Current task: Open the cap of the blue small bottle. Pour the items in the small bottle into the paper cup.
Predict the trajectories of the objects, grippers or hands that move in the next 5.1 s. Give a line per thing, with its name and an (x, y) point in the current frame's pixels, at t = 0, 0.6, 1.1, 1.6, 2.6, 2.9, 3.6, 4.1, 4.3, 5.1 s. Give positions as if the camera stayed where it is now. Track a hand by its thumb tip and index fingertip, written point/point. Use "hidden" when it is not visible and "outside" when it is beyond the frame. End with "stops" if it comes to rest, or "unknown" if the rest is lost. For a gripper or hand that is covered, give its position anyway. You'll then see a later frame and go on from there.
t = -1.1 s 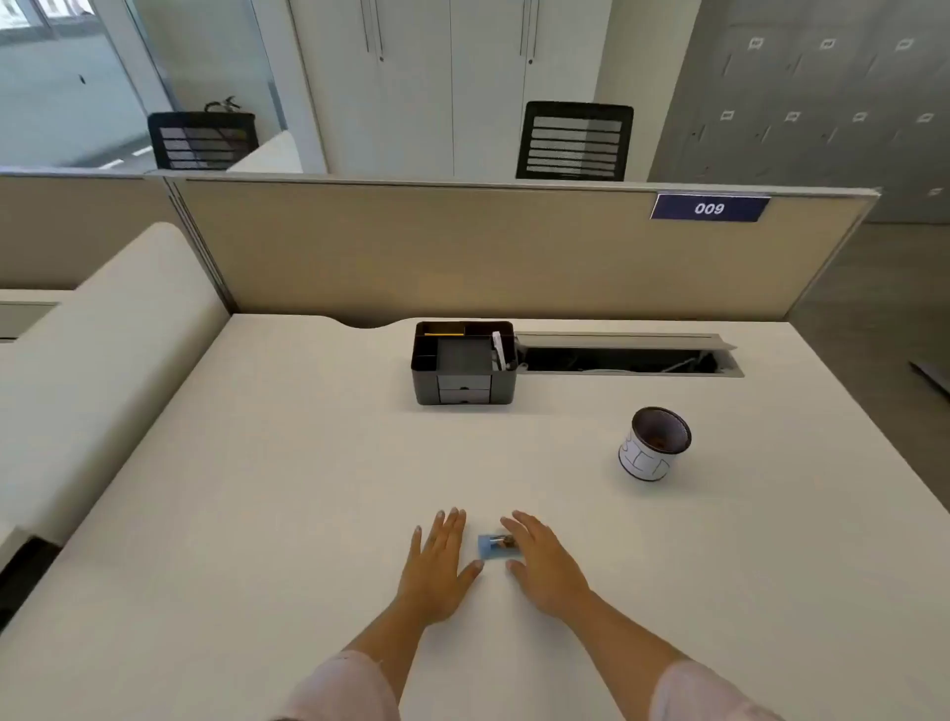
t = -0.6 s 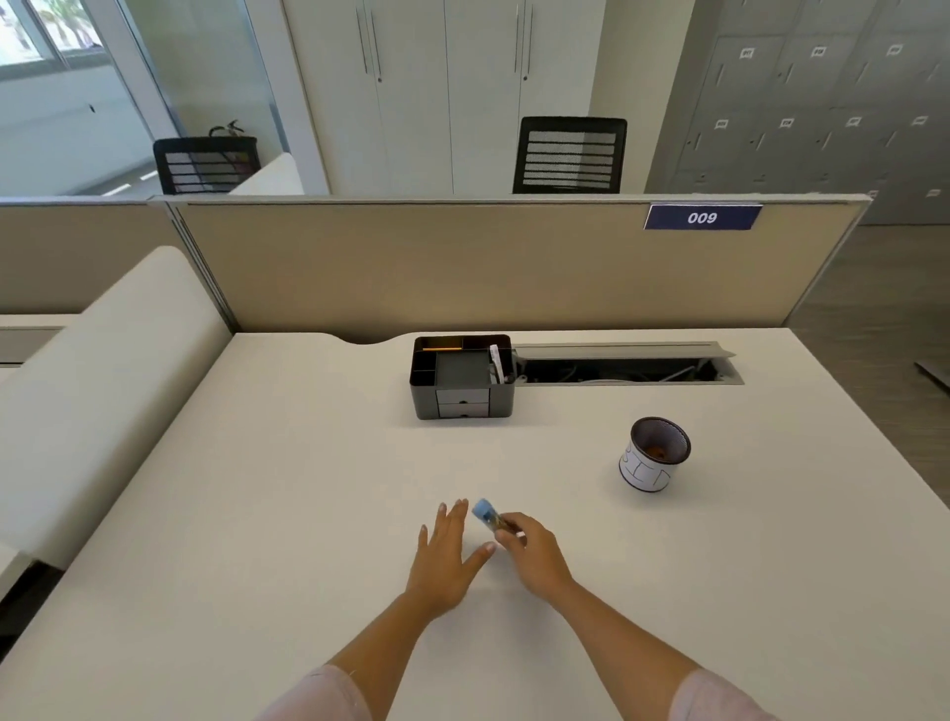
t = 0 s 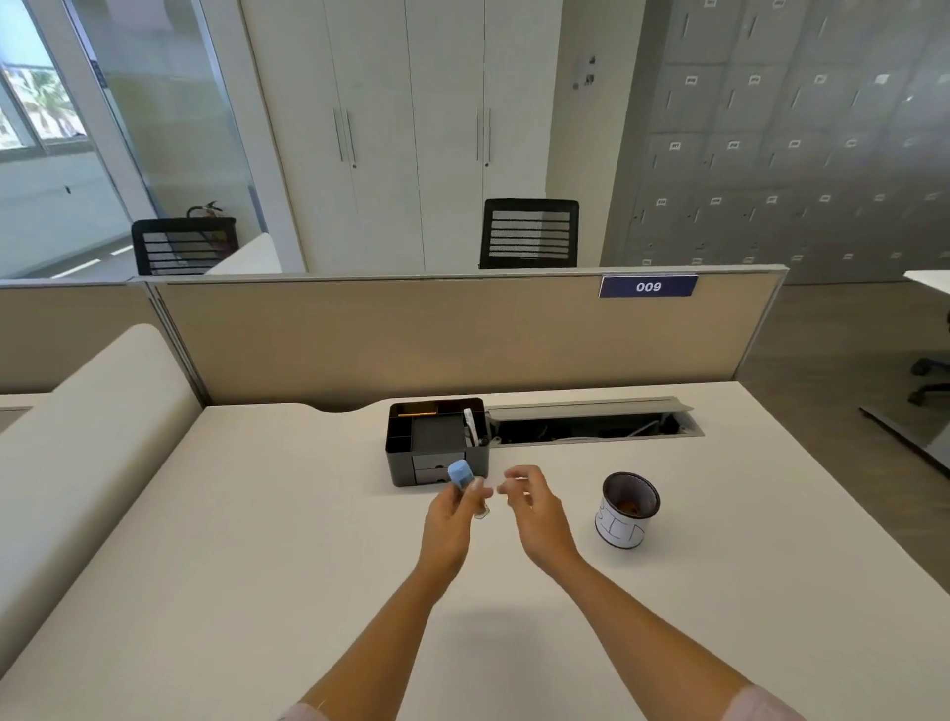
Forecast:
small clear blue bottle: (473, 495) (485, 490) (490, 496) (496, 502) (453, 565) (459, 565) (520, 535) (581, 479) (625, 470) (643, 494)
blue bottle cap: (460, 473) hidden hidden (504, 486) (523, 624) (526, 649) stops
left hand: (479, 481)/(488, 484) (488, 482)/(502, 475) (478, 465)/(492, 520) (493, 472)/(498, 523) (463, 569)/(463, 580) (470, 567)/(469, 575) (527, 538)/(530, 543) (587, 477)/(594, 468) (610, 504)/(594, 480) (613, 544)/(613, 491)
right hand: (507, 477)/(504, 474) (491, 457)/(500, 489) (493, 460)/(502, 498) (508, 451)/(527, 487) (513, 631)/(529, 626) (506, 622)/(528, 605) (541, 571)/(541, 586) (596, 484)/(577, 485) (640, 477)/(629, 479) (654, 503)/(644, 485)

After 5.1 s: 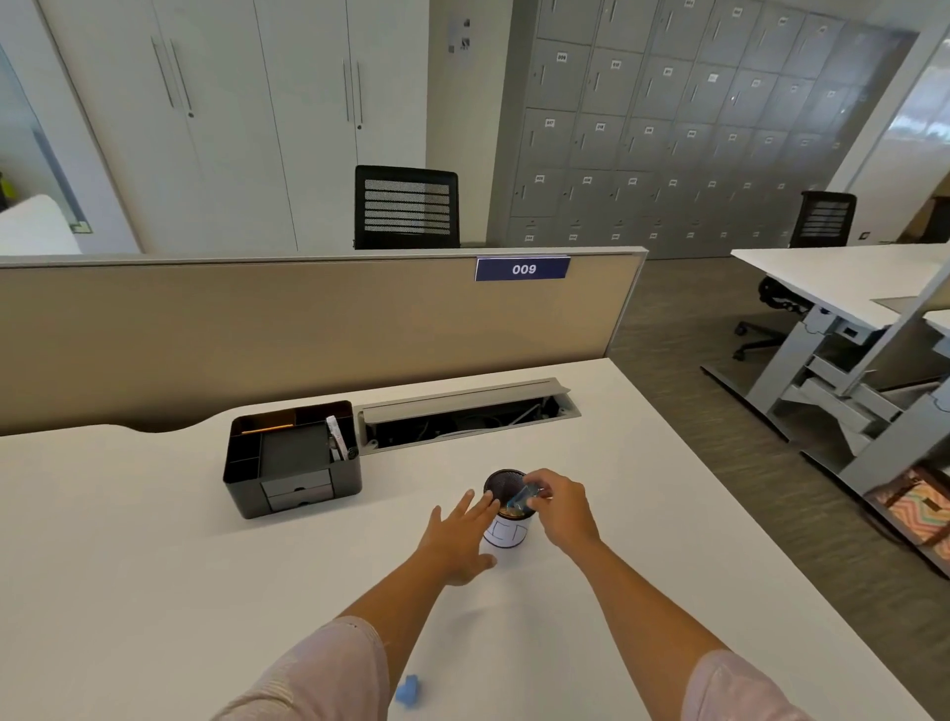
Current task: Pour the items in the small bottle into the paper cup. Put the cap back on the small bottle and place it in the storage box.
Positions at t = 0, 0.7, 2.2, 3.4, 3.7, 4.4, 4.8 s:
small clear blue bottle: (522, 497) (515, 488) (381, 656) (342, 634) (340, 628) (333, 617) (327, 606)
blue bottle cap: (408, 690) (408, 690) (347, 647) (309, 631) (304, 628) (300, 623) (296, 613)
left hand: (495, 555)/(494, 495) (493, 549)/(483, 490) (352, 636)/(363, 646) (297, 615)/(316, 628) (291, 615)/(307, 628) (291, 602)/(306, 615) (288, 589)/(304, 606)
right hand: (534, 504)/(523, 486) (529, 492)/(529, 474) (408, 654)/(403, 653) (367, 639)/(363, 631) (363, 639)/(358, 623) (346, 625)/(342, 601) (342, 610)/(339, 588)

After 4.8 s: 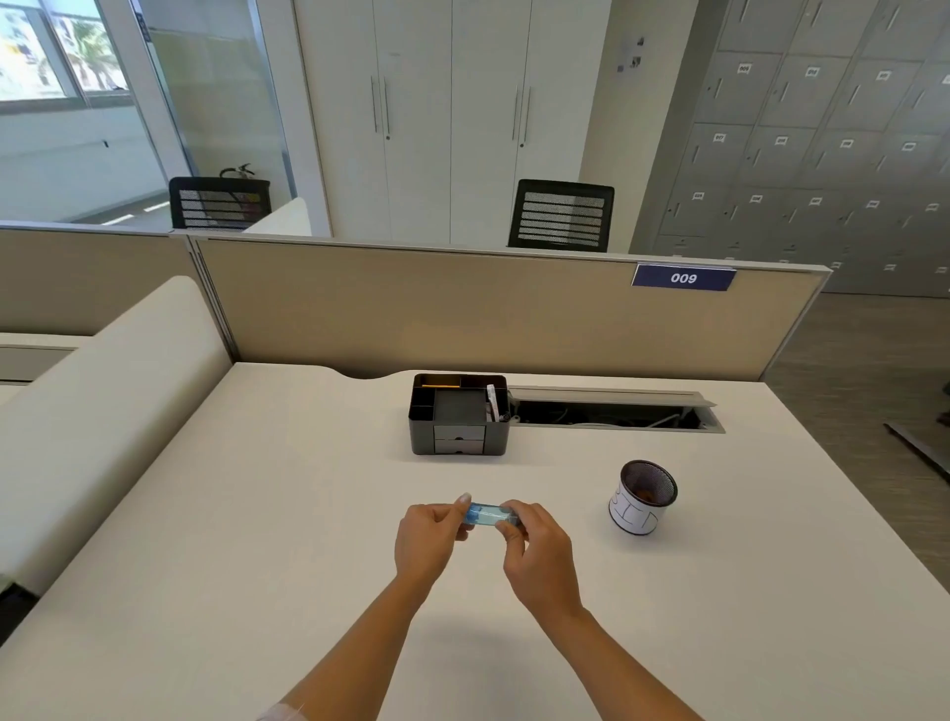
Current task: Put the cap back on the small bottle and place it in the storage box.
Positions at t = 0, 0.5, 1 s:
small clear blue bottle: (494, 516) (478, 474) (478, 408)
blue bottle cap: (472, 513) (458, 473) (461, 411)
left hand: (468, 493)/(475, 512) (455, 480)/(459, 478) (438, 524)/(425, 481)
right hand: (506, 521)/(504, 505) (491, 475)/(488, 470) (486, 408)/(490, 403)

